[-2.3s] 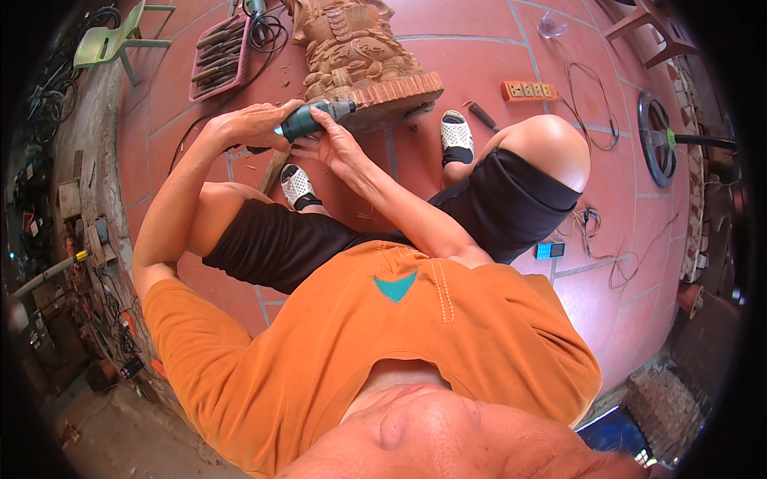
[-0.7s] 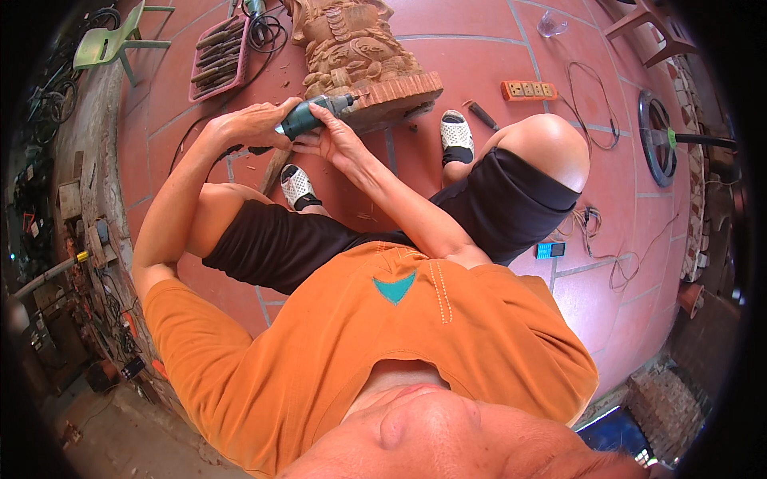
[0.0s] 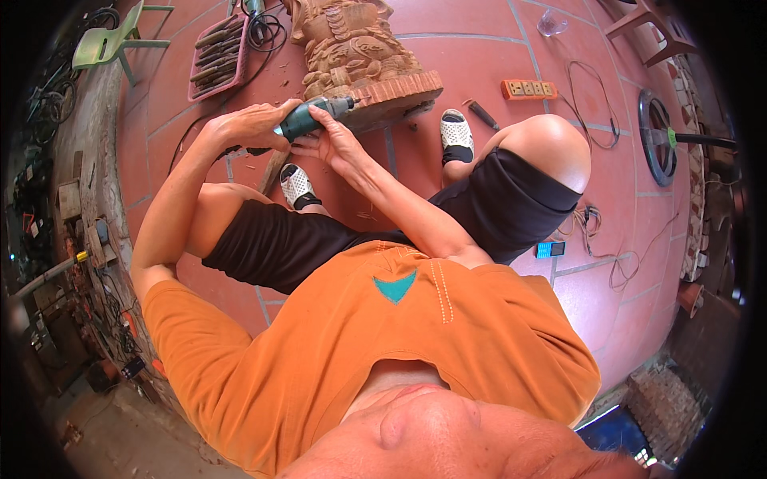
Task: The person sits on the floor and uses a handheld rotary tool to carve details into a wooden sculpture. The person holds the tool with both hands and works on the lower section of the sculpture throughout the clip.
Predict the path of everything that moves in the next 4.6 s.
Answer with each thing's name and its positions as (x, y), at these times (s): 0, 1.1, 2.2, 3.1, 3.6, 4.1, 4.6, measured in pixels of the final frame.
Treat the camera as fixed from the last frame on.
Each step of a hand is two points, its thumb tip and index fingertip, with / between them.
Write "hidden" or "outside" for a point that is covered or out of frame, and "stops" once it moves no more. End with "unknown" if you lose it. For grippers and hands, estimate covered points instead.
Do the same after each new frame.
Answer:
left hand: (281, 146)/(302, 105) (280, 145)/(300, 103) (267, 133)/(283, 85) (258, 137)/(267, 101) (256, 138)/(263, 104) (250, 141)/(260, 108) (254, 148)/(253, 127)
right hand: (315, 107)/(302, 116) (310, 109)/(302, 109) (320, 95)/(311, 95) (330, 81)/(317, 85) (327, 86)/(315, 88) (321, 90)/(312, 91) (314, 95)/(306, 100)

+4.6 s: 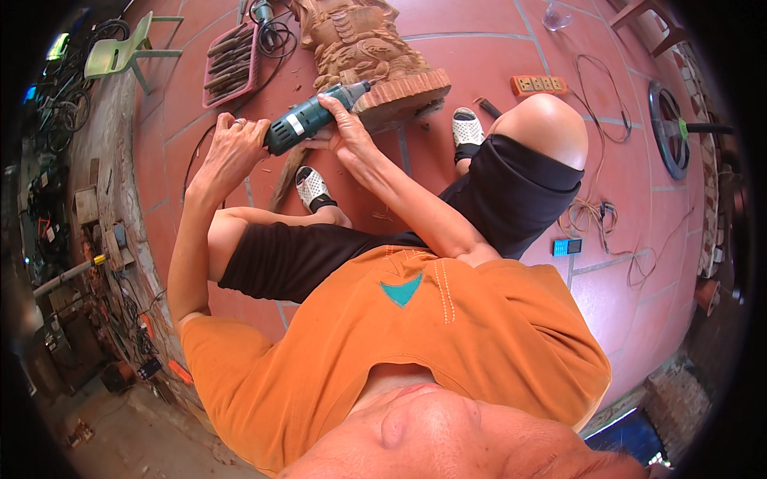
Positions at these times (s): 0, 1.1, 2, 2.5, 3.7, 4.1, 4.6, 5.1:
left hand: (266, 150)/(264, 129) (284, 168)/(291, 113) (275, 161)/(298, 112) (275, 158)/(300, 111) (277, 151)/(295, 103) (278, 151)/(295, 104) (281, 151)/(299, 106) (278, 157)/(300, 110)
right hand: (322, 96)/(316, 102) (308, 115)/(301, 120) (311, 118)/(305, 120) (312, 116)/(303, 120) (309, 108)/(301, 113) (311, 108)/(302, 113) (312, 112)/(303, 117) (314, 116)/(303, 120)

